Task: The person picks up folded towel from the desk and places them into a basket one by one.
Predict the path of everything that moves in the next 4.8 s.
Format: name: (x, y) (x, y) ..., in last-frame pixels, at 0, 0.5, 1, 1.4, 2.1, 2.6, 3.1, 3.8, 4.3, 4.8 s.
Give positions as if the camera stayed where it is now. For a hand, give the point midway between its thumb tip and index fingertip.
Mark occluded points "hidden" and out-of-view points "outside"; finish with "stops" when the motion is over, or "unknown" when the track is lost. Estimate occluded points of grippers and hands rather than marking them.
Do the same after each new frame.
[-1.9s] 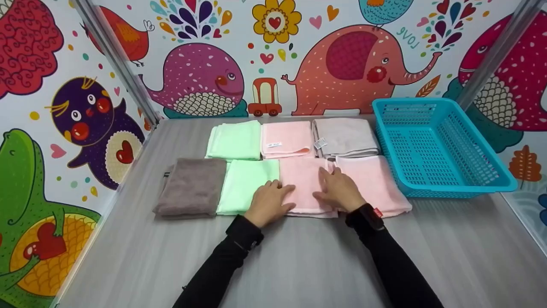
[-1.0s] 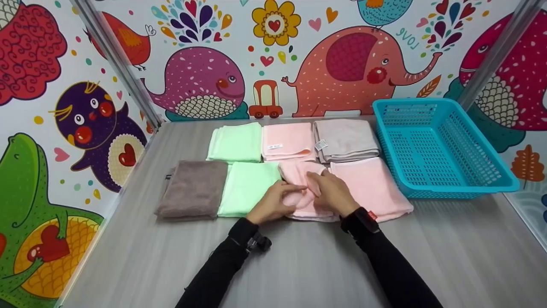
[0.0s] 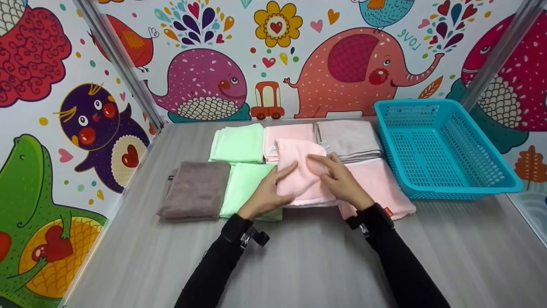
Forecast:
pink folded towel: (305, 172) (302, 168) (304, 168) (304, 168) (344, 147) (377, 138) (417, 124) (431, 141) (428, 158) (427, 164)
left hand: (296, 184) (294, 180) (295, 181) (297, 181) (330, 162) (357, 146) (399, 136) (418, 157) (417, 173) (419, 172)
right hand: (315, 170) (312, 168) (316, 166) (319, 168) (359, 145) (395, 135) (437, 122) (449, 138) (437, 158) (428, 161)

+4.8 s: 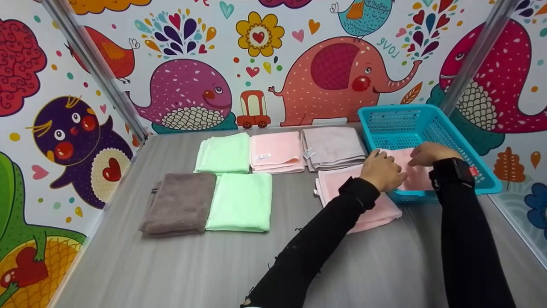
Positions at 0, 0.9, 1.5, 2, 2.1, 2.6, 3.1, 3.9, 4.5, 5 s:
pink folded towel: (410, 169) (403, 168) (397, 165) (399, 155) (399, 153) (395, 146) (395, 152) stops
green folded towel: (240, 202) (240, 202) (240, 202) (240, 202) (240, 202) (240, 202) (240, 202) (256, 204) (279, 207) (283, 206)
left hand: (403, 176) (259, 195) (246, 204) (246, 204) (246, 204) (247, 203) (247, 203) (257, 204) (281, 209) (273, 202)
right hand: (411, 165) (399, 185) (393, 185) (391, 179) (390, 175) (388, 166) (380, 148) (304, 163) (299, 199) (296, 203)

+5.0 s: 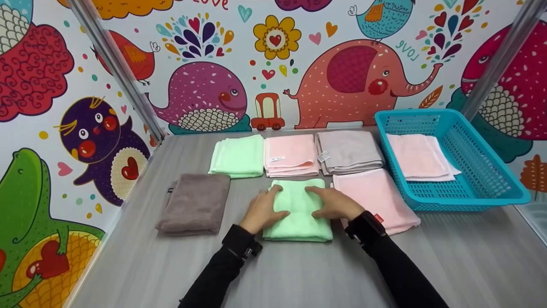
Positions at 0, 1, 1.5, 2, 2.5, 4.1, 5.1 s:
green folded towel: (298, 210) (304, 185) (353, 159) (411, 136) (422, 136) (415, 150) (418, 149)
left hand: (287, 204) (295, 185) (336, 160) (393, 146) (411, 150) (408, 166) (370, 219)
right hand: (309, 206) (314, 181) (365, 154) (426, 132) (445, 136) unknown

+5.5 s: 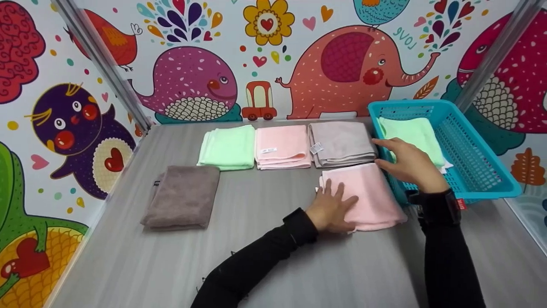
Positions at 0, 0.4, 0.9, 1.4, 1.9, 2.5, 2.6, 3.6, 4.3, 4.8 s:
pink folded towel with white trim: (363, 198) (336, 200) (316, 198) (315, 199) (313, 200) (313, 185) (316, 178) (391, 112) (410, 124) (406, 133)
left hand: (355, 216) (328, 216) (308, 213) (298, 199) (303, 203) (303, 188) (308, 180) (375, 122) (393, 136) (400, 149)
right hand: (374, 155) (373, 159) (337, 181) (327, 191) (323, 197) (319, 181) (324, 172) (408, 111) (427, 127) (420, 146)

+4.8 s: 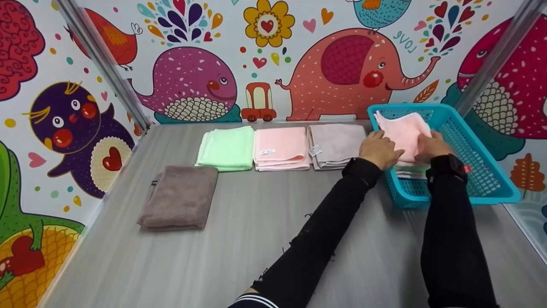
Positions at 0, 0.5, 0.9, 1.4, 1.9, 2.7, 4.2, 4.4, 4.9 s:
pink folded towel with white trim: (405, 137) (408, 137) (414, 143) stops
light grey folded towel: (336, 144) (336, 144) (342, 145) (343, 151) (351, 190) (316, 192) (313, 193) (313, 192) (315, 178)
left hand: (399, 152) (400, 143) (356, 152) (344, 170) (350, 211) (312, 213) (295, 194) (294, 193) (293, 178)

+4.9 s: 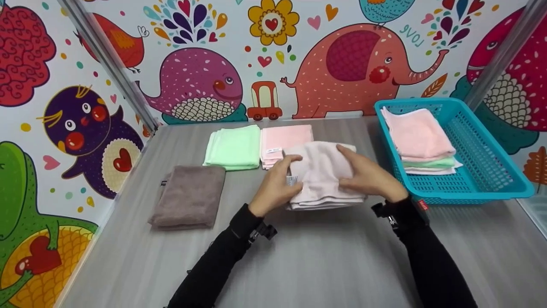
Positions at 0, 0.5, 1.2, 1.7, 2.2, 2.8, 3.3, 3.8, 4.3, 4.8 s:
light grey folded towel: (323, 175) (324, 172) (395, 126) (426, 111) (420, 128) (419, 130) stops
left hand: (301, 176) (304, 172) (373, 141) (407, 130) (409, 143) (404, 148) (405, 149) (390, 154) (275, 175) (217, 186)
right hand: (336, 170) (337, 164) (414, 125) (452, 109) (446, 124) (428, 143) (429, 142) (412, 131) (385, 162) (378, 173)

